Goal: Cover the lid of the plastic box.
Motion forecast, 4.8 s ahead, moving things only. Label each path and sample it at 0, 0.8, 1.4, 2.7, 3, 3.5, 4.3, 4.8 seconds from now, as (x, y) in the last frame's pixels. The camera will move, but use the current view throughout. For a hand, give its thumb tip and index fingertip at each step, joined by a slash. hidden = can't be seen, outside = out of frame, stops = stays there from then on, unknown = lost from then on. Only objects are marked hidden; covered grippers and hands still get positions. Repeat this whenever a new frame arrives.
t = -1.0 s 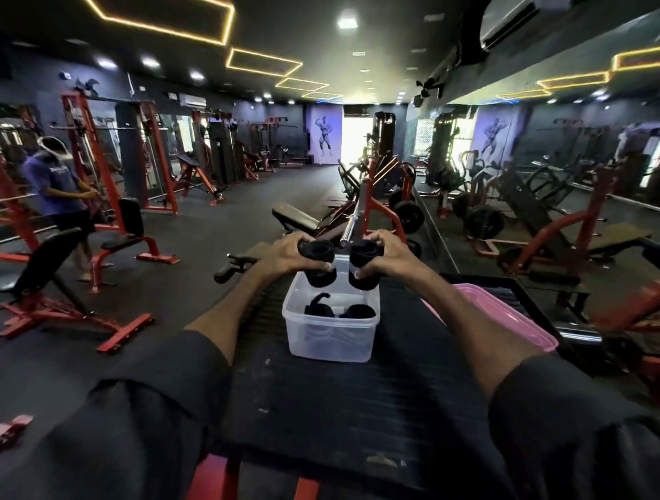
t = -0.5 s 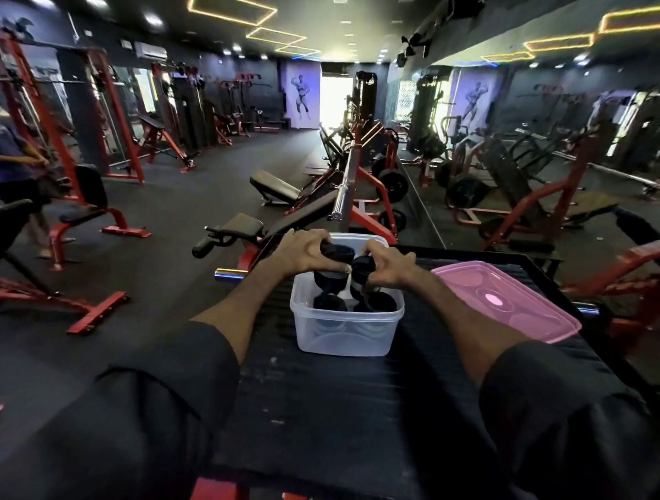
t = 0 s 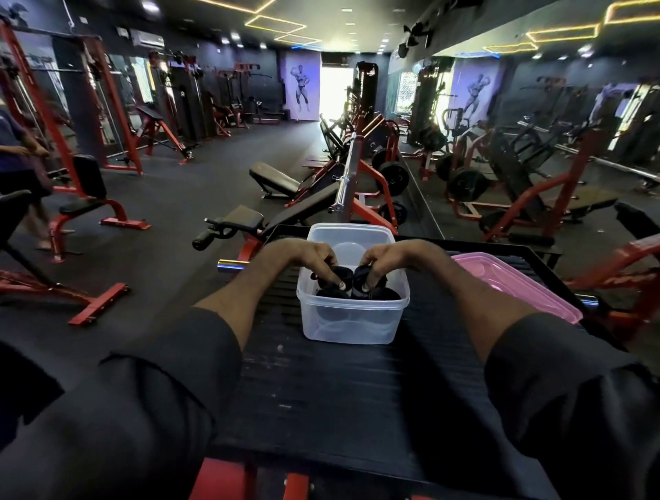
rolled black wristband: (336, 280) (406, 315) (406, 315) (406, 315) (406, 315) hidden hidden hidden
rolled black wristband: (367, 280) (454, 318) (454, 318) (454, 318) (454, 318) hidden hidden hidden
clear plastic box: (352, 292) (398, 298) (441, 337) (448, 362) stops
pink plastic lid: (507, 289) (507, 289) (502, 289) (433, 118) (416, 143) (424, 241) (411, 281) (411, 282)
left hand: (340, 285)/(331, 279) (358, 258)/(351, 248) (382, 284)/(387, 289) (401, 181)/(423, 191) (385, 161)/(383, 165) (402, 250)/(407, 248) (399, 272)/(389, 273) (413, 281)/(389, 250)
right hand: (370, 285)/(365, 275) (433, 265)/(441, 265) (502, 323)/(498, 315) (593, 120)/(585, 122) (542, 192)/(513, 159) (472, 241)/(485, 210) (445, 269)/(450, 255) (441, 268)/(447, 252)

